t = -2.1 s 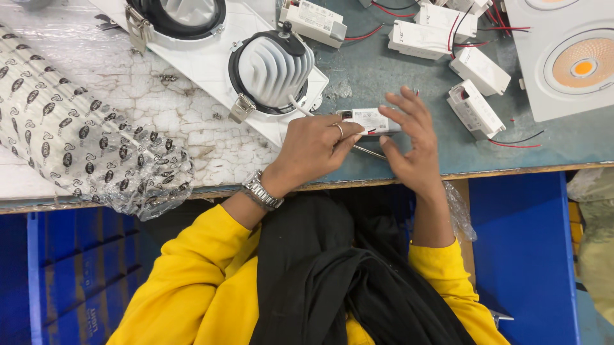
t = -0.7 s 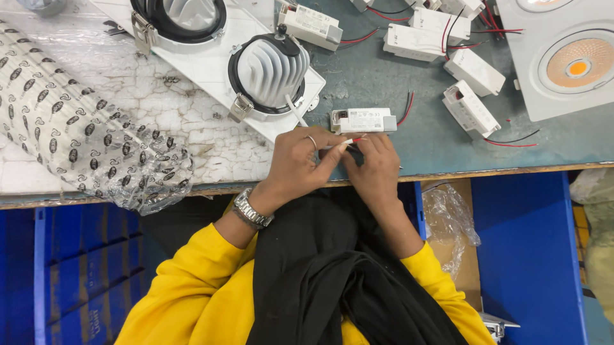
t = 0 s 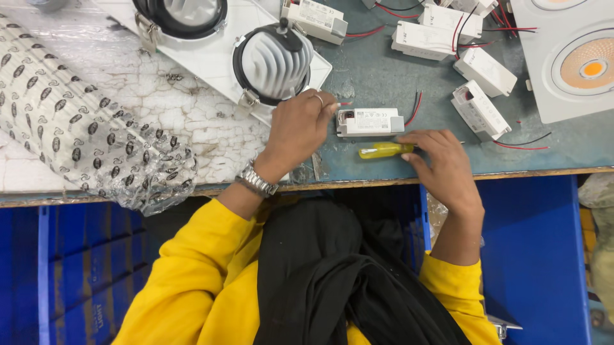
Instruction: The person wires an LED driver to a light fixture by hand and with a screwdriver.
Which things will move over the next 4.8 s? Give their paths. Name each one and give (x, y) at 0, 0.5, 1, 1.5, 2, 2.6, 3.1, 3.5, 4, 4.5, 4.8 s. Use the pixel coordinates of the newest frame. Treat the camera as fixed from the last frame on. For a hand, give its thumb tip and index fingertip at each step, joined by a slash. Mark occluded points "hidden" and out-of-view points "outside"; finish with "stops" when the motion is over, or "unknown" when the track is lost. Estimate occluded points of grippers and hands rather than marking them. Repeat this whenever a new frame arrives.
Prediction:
yellow-handled screwdriver: (401, 149) (489, 137) (445, 127) (440, 129) (436, 113) (396, 92) (394, 91) (393, 91) (394, 92) (381, 91) (381, 89)
left hand: (335, 107)/(335, 106) (330, 115)/(328, 116) (328, 118)/(326, 120) (328, 119)/(327, 120) (327, 121)/(325, 123) (328, 122)/(326, 125) (329, 123)/(326, 125) (328, 124)/(326, 125) (326, 128)/(325, 127) (327, 128)/(329, 123) (326, 126)/(326, 123)
right hand: (404, 157)/(402, 139) (460, 145)/(528, 125) (428, 140)/(509, 120) (430, 133)/(498, 108) (422, 121)/(498, 93) (388, 103)/(450, 65) (387, 102)/(443, 63) (389, 101)/(443, 66) (390, 102)/(441, 68) (377, 97)/(414, 62) (374, 95)/(417, 58)

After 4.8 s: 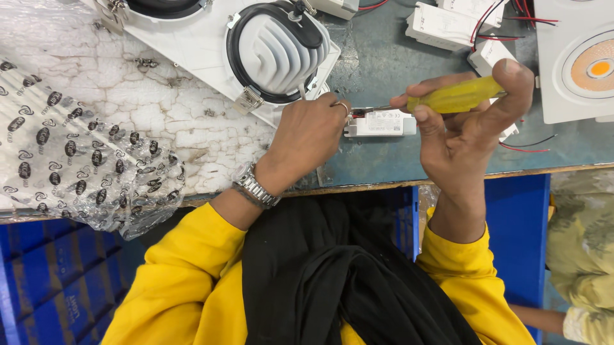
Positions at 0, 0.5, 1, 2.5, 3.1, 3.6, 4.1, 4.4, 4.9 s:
yellow-handled screwdriver: (432, 102) (439, 101) (440, 101) (485, 119) (473, 98) (476, 91) (523, 110) (418, 121) (438, 131)
white LED driver: (380, 124) (380, 124) (380, 124) (380, 124) (380, 124) (380, 124) (380, 124) (385, 117) (404, 126)
left hand: (338, 120)/(338, 115) (339, 120)/(339, 116) (341, 120)/(339, 121) (374, 127)/(363, 128) (362, 111)/(359, 111) (366, 111)/(360, 109) (366, 114)/(356, 114) (364, 119)/(356, 115) (380, 129)/(375, 121)
right hand: (415, 101)/(497, 76) (419, 100)/(505, 75) (419, 102)/(502, 75) (463, 126)/(567, 93) (450, 103)/(552, 57) (457, 91)/(567, 44) (492, 90)/(546, 43) (391, 141)/(407, 96) (411, 143)/(426, 110)

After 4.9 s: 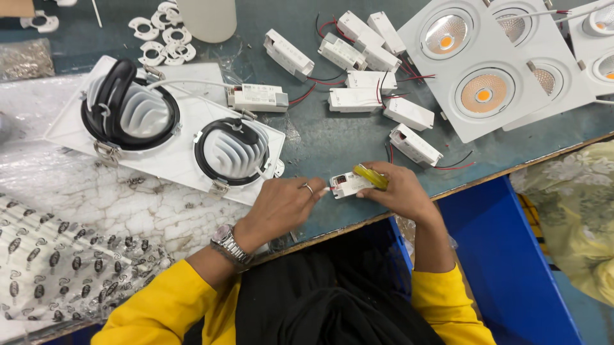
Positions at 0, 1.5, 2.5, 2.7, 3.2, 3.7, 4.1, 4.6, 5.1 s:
yellow-handled screwdriver: (376, 179) (385, 184) (385, 187) (406, 187) (390, 186) (396, 173) (350, 170) (340, 164) (359, 161)
white LED driver: (354, 183) (335, 190) (335, 190) (335, 190) (337, 194) (338, 195) (337, 191) (333, 189) (338, 185)
left hand: (323, 193)/(319, 188) (308, 200)/(301, 203) (306, 201)/(300, 205) (305, 201)/(299, 205) (306, 205)/(305, 203) (311, 204)/(307, 204) (316, 204)/(310, 200) (319, 205)/(309, 208) (321, 202)/(313, 204)
right hand: (359, 195)/(361, 167) (383, 180)/(374, 163) (392, 190)/(379, 165) (406, 196)/(415, 153) (390, 190)/(411, 156) (385, 167)/(412, 127) (339, 166)/(339, 134) (331, 168)/(320, 136) (356, 147)/(350, 115)

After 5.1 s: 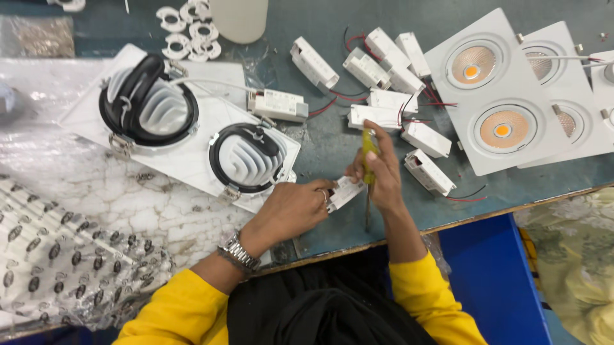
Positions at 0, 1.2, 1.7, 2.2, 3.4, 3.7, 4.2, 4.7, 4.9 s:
yellow-handled screwdriver: (369, 171) (413, 195) (417, 193) (390, 188) (365, 191) (367, 193) stops
left hand: (324, 206)/(315, 206) (322, 204)/(309, 206) (316, 215)/(307, 214) (312, 216)/(307, 216) stops
right hand: (369, 156)/(366, 122) (400, 197)/(443, 178) (402, 199)/(472, 195) (379, 189)/(433, 177) (350, 194)/(390, 179) (356, 194)/(396, 180) (354, 195)/(391, 179) (354, 196)/(394, 181) (357, 199)/(402, 180)

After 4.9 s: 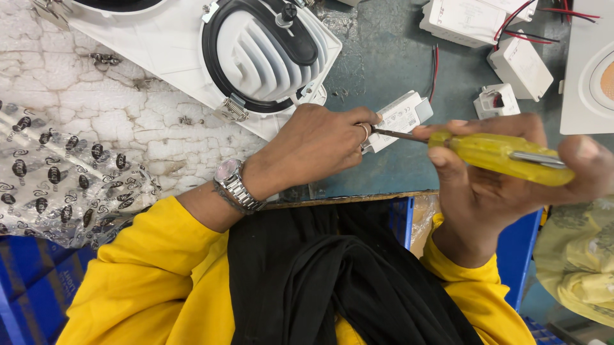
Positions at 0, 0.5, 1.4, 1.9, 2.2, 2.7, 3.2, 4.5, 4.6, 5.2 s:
yellow-handled screwdriver: (474, 150) (466, 144) (482, 149) (468, 142) (468, 146) (471, 147) (471, 148) (419, 89) (417, 85) (425, 86)
white LED driver: (399, 119) (399, 118) (397, 122) (398, 121) (399, 120) (400, 118) (400, 120) (383, 127) (381, 124) (389, 138)
left hand: (354, 145)/(346, 142) (355, 144)/(347, 141) (359, 137)/(343, 135) (360, 139)/(345, 132) (361, 137)/(348, 131) (356, 143)/(355, 131) (358, 141)/(354, 132) (343, 147)/(349, 138) (344, 147)/(349, 138) (346, 175)/(360, 160)
right hand: (441, 144)/(568, 158) (435, 139)/(540, 146) (449, 137)/(563, 156) (437, 136)/(535, 147) (433, 147)/(526, 133) (425, 143)/(472, 132) (425, 143)/(493, 134) (441, 41)/outside (438, 38)/outside (438, 40)/outside

